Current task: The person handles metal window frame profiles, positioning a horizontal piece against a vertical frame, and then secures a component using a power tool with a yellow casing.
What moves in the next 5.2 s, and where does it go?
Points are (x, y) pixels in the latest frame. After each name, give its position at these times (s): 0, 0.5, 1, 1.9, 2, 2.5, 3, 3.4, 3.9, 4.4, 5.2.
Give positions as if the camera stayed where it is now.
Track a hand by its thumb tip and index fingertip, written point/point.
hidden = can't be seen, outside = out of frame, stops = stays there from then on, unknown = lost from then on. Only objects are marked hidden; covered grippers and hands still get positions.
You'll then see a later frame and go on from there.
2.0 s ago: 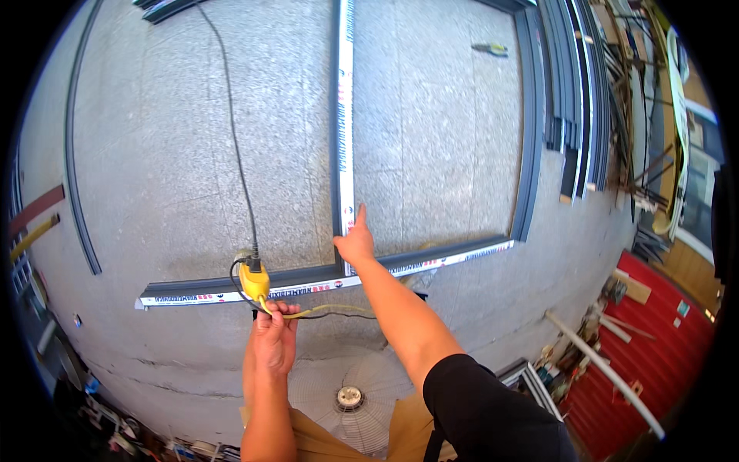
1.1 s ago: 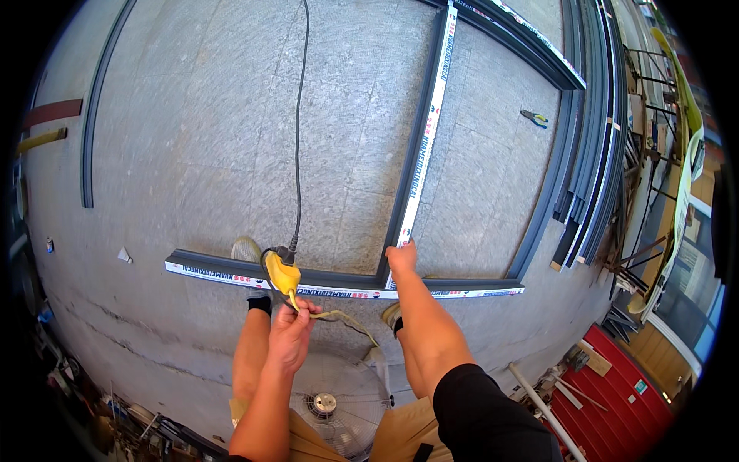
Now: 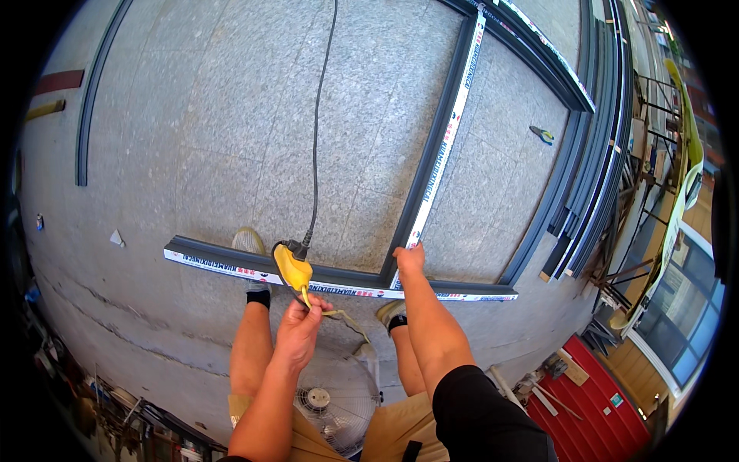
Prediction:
yellow power socket with cord: (293, 268) (300, 268) (299, 268) (303, 262) (298, 262) (304, 265) (302, 273) (313, 274) (324, 289) (334, 303) (245, 212)
T-shaped metal window frame section with white tape: (428, 187) (439, 188) (439, 186) (440, 184) (431, 184) (424, 179) (427, 174) (405, 160) (391, 156) stops
left hand: (317, 306)/(316, 302) (326, 307)/(324, 304) (325, 307)/(324, 305) (329, 305)/(327, 301) (327, 306)/(325, 302) (318, 308)/(316, 305) (296, 318)/(295, 315) (278, 308)/(277, 303) unknown
right hand: (395, 250)/(403, 239) (405, 252)/(413, 240) (398, 250)/(405, 239) (401, 245)/(411, 233) (397, 246)/(406, 234) (384, 239)/(397, 227) (378, 228)/(391, 218) (372, 212)/(388, 203) (355, 210)/(376, 201) (374, 248)/(389, 233) (410, 390)/(417, 374)

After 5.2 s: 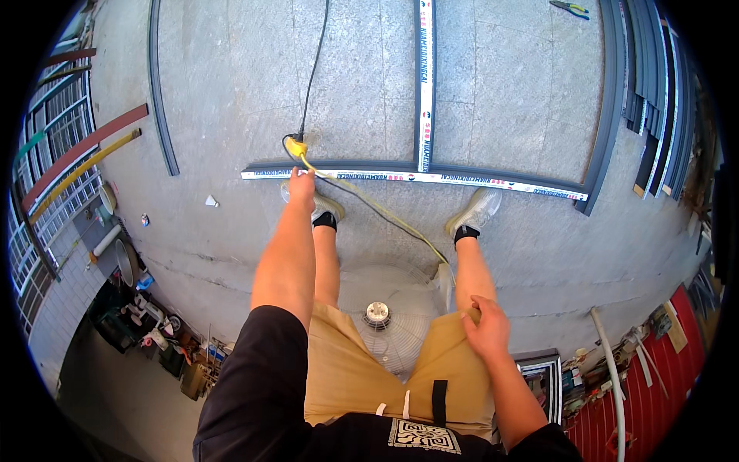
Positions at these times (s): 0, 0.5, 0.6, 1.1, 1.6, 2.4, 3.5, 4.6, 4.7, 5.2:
yellow power socket with cord: (297, 148) (144, 266) stops
left hand: (308, 166)/(295, 162) (364, 253)/(362, 241) (362, 246)/(361, 234) (317, 260)/(315, 249) (305, 168)/(310, 164) (238, 82)/(250, 83) (296, 50)/(308, 53) (309, 67)/(317, 67) (304, 40)/(312, 41) (301, 65)/(311, 68)
right hand: (466, 309)/(475, 291) (475, 277)/(483, 265) (486, 267)/(494, 256) (552, 277)/(555, 273) (559, 248)/(557, 243) (580, 218)/(571, 218) (640, 157)/(630, 159) (650, 54)/(642, 62) (649, 52)/(642, 61) (651, 69)/(645, 78)

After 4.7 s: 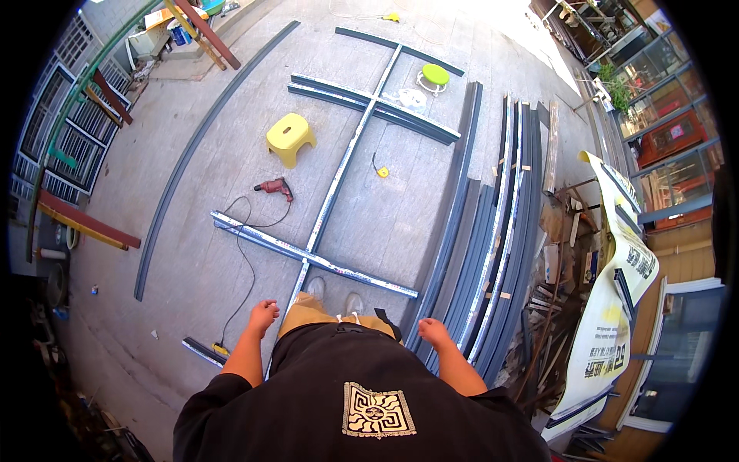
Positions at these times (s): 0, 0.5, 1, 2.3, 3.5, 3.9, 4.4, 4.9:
left hand: (273, 304)/(275, 301) (269, 309)/(270, 308) (265, 301)/(266, 299) (263, 304)/(264, 302) (269, 338)/(270, 335) (277, 338)/(277, 334) (279, 347)/(279, 344) (285, 348)/(285, 345)
right hand: (418, 319)/(417, 322) (417, 327)/(416, 330) (414, 315)/(413, 318) (410, 318)/(409, 320) (404, 301)/(405, 303) (410, 296)/(412, 298) (404, 306)/(408, 308) (409, 296)/(413, 296)

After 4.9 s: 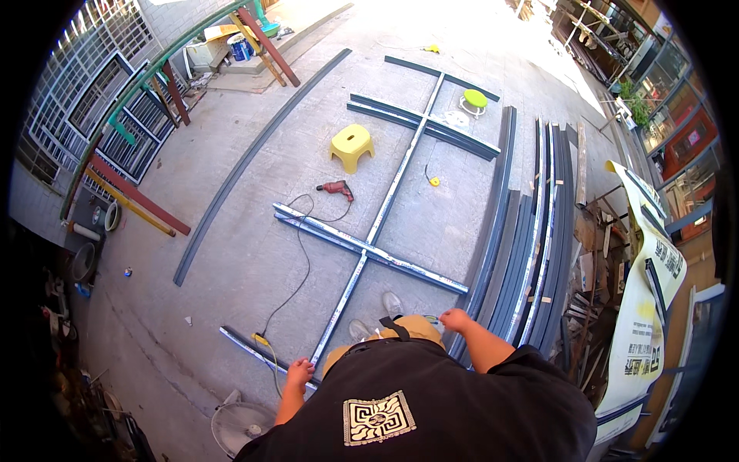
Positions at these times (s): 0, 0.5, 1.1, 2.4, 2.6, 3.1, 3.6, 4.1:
left hand: (308, 357)/(309, 354) (309, 362)/(311, 360) (311, 359)/(312, 357) (321, 377)/(321, 375) (335, 382)/(334, 378) (423, 403)/(426, 400) (402, 418)/(398, 416) (415, 440)/(415, 438)
right hand: (439, 316)/(443, 317) (435, 310)/(439, 312) (438, 312)/(439, 314) (447, 295)/(447, 297) (443, 278)/(444, 279) (395, 251)/(397, 252) (401, 302)/(401, 301) (375, 334)/(378, 332)

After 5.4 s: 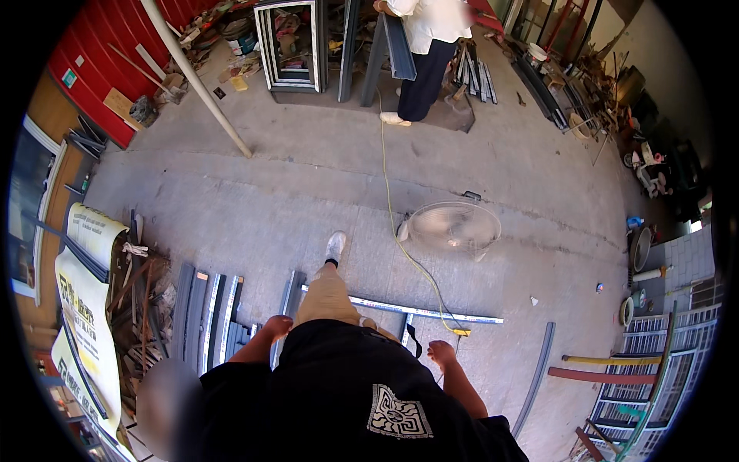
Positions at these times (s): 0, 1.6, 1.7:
left hand: (290, 326)/(291, 327) (241, 166)/(246, 170) (241, 166)/(246, 170)
right hand: (425, 349)/(424, 352) (350, 62)/(344, 77) (349, 62)/(345, 77)

